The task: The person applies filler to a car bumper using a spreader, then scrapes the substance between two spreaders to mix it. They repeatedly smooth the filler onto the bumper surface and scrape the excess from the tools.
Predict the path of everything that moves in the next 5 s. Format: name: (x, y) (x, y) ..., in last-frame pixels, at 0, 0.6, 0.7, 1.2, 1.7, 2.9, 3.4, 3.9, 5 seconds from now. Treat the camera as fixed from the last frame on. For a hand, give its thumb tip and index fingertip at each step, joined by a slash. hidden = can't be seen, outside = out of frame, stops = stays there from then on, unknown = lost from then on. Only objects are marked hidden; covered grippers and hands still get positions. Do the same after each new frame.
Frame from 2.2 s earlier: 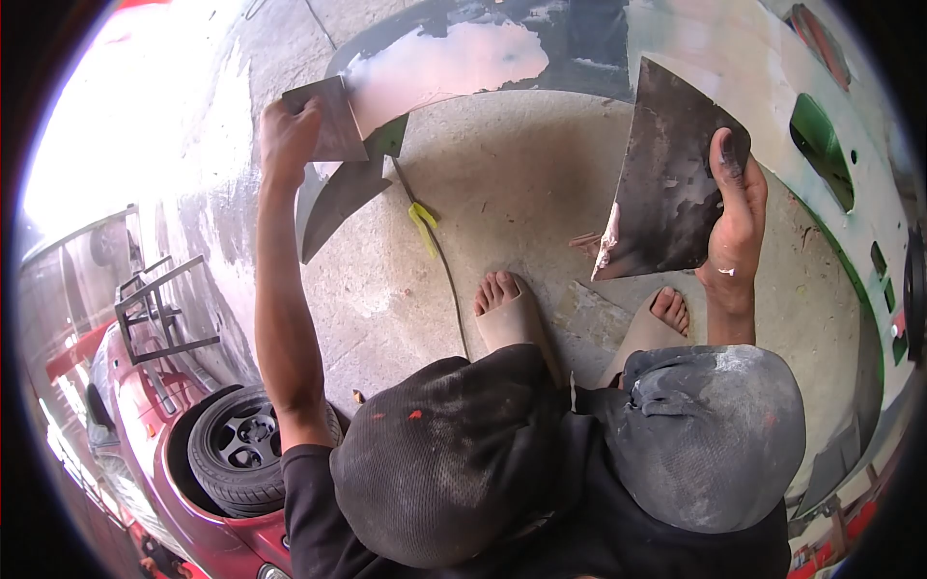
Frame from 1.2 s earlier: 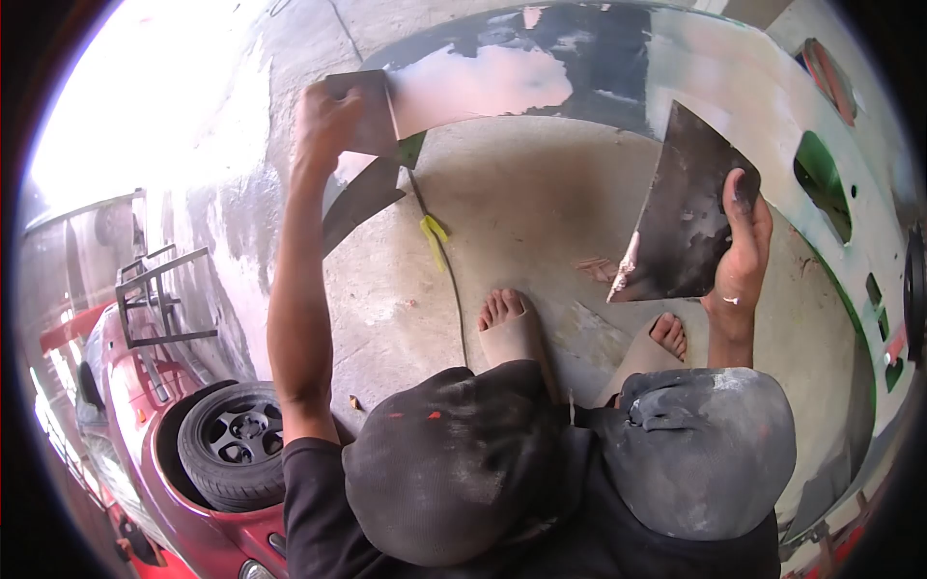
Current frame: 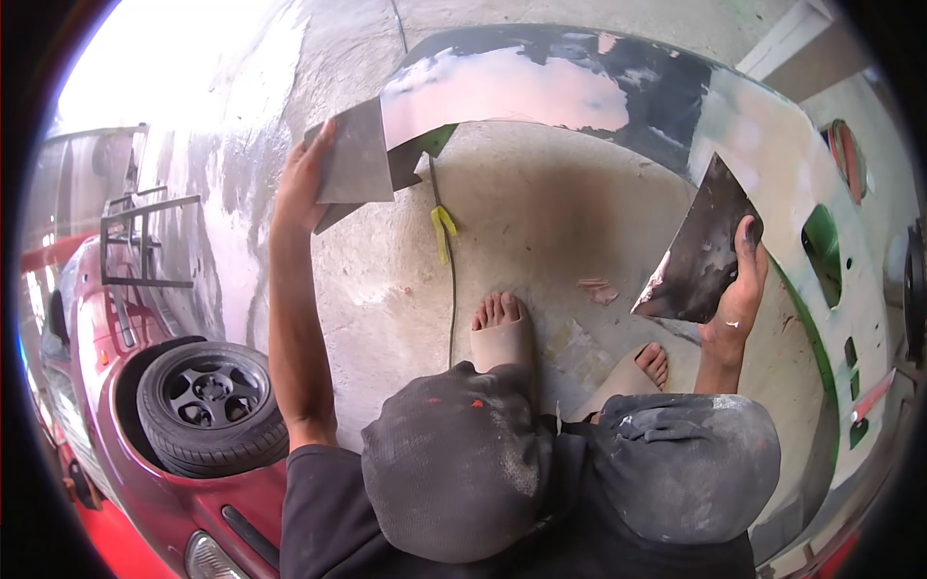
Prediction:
light gray metal spreader: (352, 155) (350, 190) (345, 196) (354, 198) (326, 190) (355, 130) (374, 104) (359, 135) (386, 112)
left hand: (338, 128)/(345, 131) (338, 184)/(341, 182) (332, 188)/(334, 187) (340, 189)/(343, 187) (313, 177)/(319, 180) (341, 122)/(349, 123) (356, 93)/(361, 96) (348, 119)/(349, 122) (374, 97)/(367, 99)

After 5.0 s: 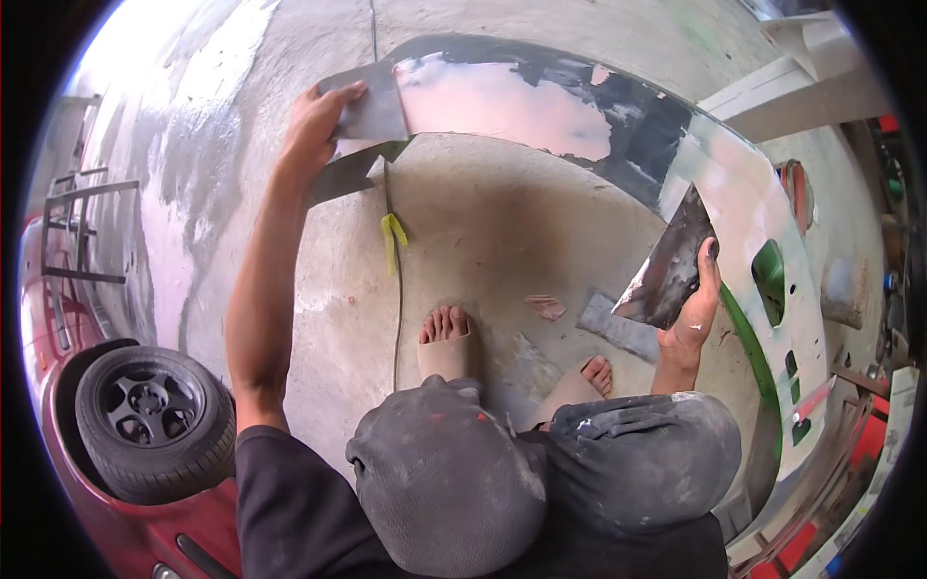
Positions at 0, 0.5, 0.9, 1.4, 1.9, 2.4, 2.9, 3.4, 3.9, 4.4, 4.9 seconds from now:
light gray metal spreader: (369, 104) (376, 100) (385, 97) (394, 92) (399, 91) (401, 88) (455, 83) (548, 88) (578, 91) (599, 92) (640, 194)
dark filler-stained metal spreader: (671, 268) (665, 264) (660, 264) (639, 254) (651, 260) (678, 273) (676, 268) (681, 269) (696, 269) (725, 291) (756, 320)
left hand: (363, 86)/(352, 88) (372, 84)/(364, 86) (376, 80)/(369, 83) (389, 75)/(378, 77) (396, 68)/(384, 70) (401, 65)/(387, 67) (462, 57)/(445, 59) (551, 67)/(528, 61) (579, 70)/(566, 65) (613, 68)/(602, 71) (651, 199)/(660, 182)
right hand: (712, 240)/(686, 227) (707, 234)/(676, 221) (702, 232)/(677, 219) (684, 219)/(654, 206) (700, 229)/(670, 215) (722, 246)/(695, 231) (723, 245)/(694, 225) (730, 247)/(703, 226) (746, 254)/(720, 233) (768, 280)/(749, 256) (796, 313)/(777, 291)

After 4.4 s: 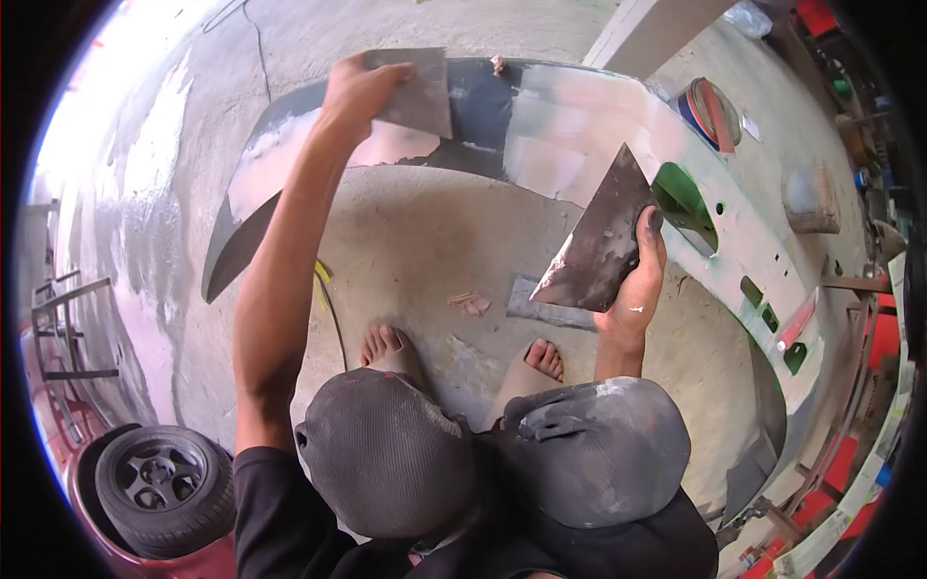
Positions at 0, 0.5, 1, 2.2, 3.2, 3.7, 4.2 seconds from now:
light gray metal spreader: (413, 91) (411, 181) (349, 253) (275, 235) (352, 247) (384, 268) (407, 291)
dark filler-stained metal spreader: (601, 239) (660, 259) (590, 242) (469, 271) (485, 220) (490, 224) (498, 214)
left hand: (415, 63)/(411, 71) (423, 181)/(436, 159) (348, 239)/(357, 216) (260, 218)/(263, 214) (327, 258)/(344, 252) (372, 282)/(376, 269) (389, 286)/(394, 280)
right hand: (651, 209)/(624, 191) (709, 236)/(679, 218) (638, 202)/(608, 190) (480, 222)/(496, 248) (529, 186)/(508, 191) (534, 190)/(516, 216) (553, 178)/(526, 193)

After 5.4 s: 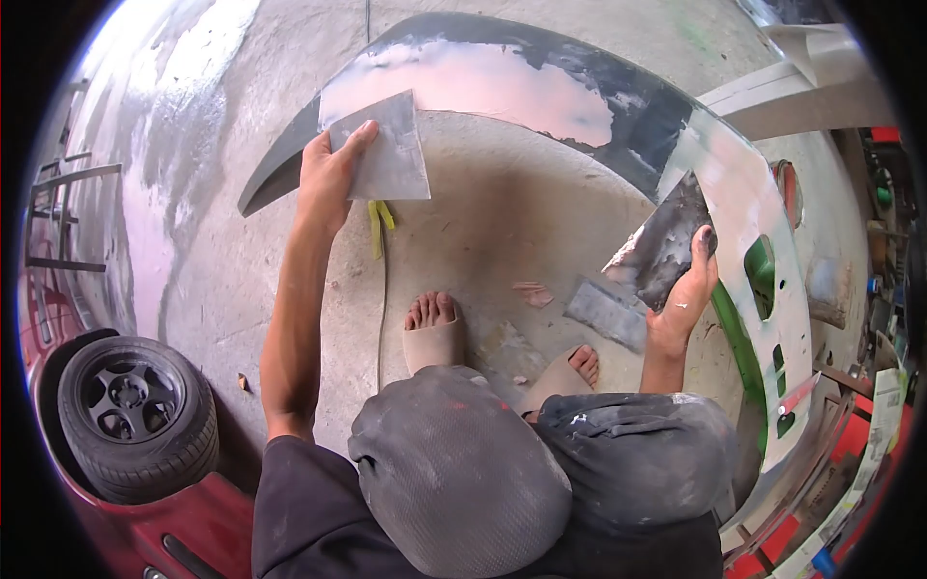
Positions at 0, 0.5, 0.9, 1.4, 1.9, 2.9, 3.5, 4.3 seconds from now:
light gray metal spreader: (382, 151) (384, 154) (391, 155) (406, 154) (421, 154) (456, 153) (465, 154) hidden
left hand: (372, 126)/(374, 127) (377, 127)/(378, 128) (385, 128)/(384, 128) (401, 127)/(400, 128) (419, 127)/(415, 125) (460, 124)/(449, 122) (473, 122)/(461, 119) unknown

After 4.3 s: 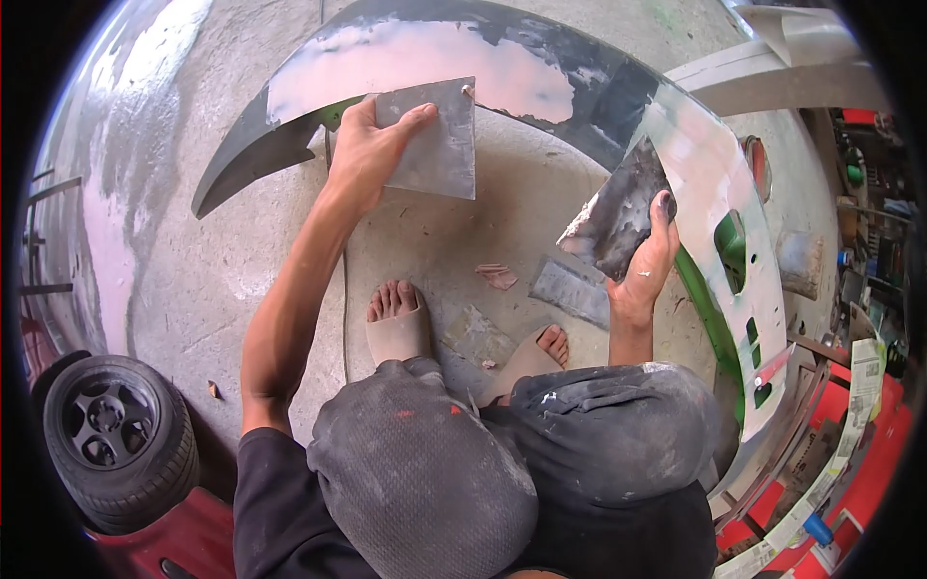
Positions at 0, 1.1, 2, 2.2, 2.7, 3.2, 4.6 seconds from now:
light gray metal spreader: hidden (433, 141) (483, 173) (503, 195) (437, 142) (485, 155) (518, 219)
dark filler-stained metal spreader: (620, 213) (633, 215) (627, 211) (644, 218) (634, 215) stops
right hand: (667, 193)/(642, 180) (682, 199)/(655, 182) (677, 193)/(648, 179) (693, 206)/(669, 188) (688, 200)/(656, 185) (687, 197)/(658, 181) (682, 203)/(653, 189)

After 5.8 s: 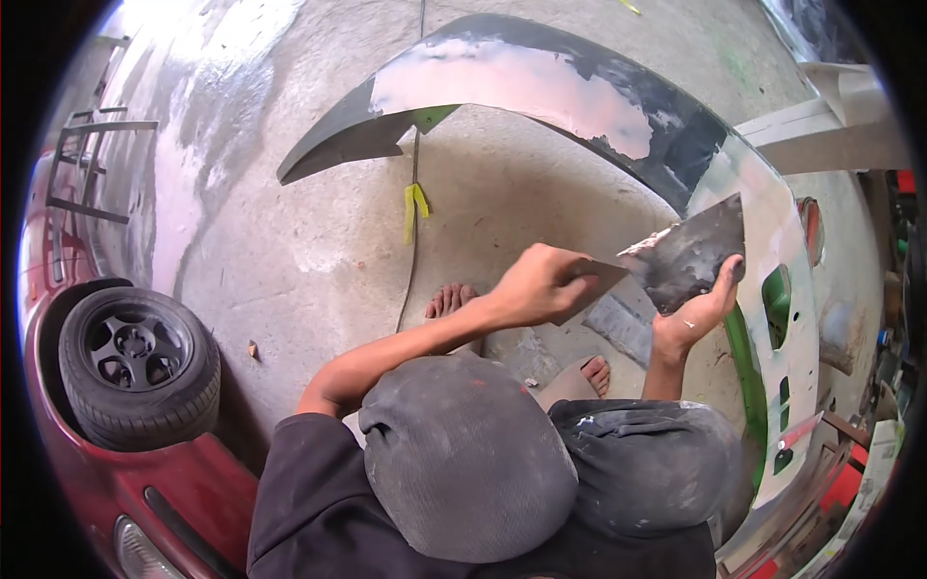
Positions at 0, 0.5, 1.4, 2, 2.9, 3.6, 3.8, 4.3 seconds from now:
light gray metal spreader: (591, 285) (430, 173) (403, 135) (419, 133) (442, 129) (437, 127) (475, 134) (478, 137)
dark filler-stained metal spreader: (690, 255) (708, 261) (701, 253) stops
left hand: (594, 289)/(601, 277) (420, 156)/(428, 158) (393, 123)/(397, 120) (414, 120)/(418, 118) (433, 116)/(436, 115) (436, 113)/(440, 114) (470, 120)/(471, 118) (472, 120)/(474, 121)
right hand: (740, 256)/(721, 240) (752, 264)/(737, 250) (743, 249)/(729, 233) stops

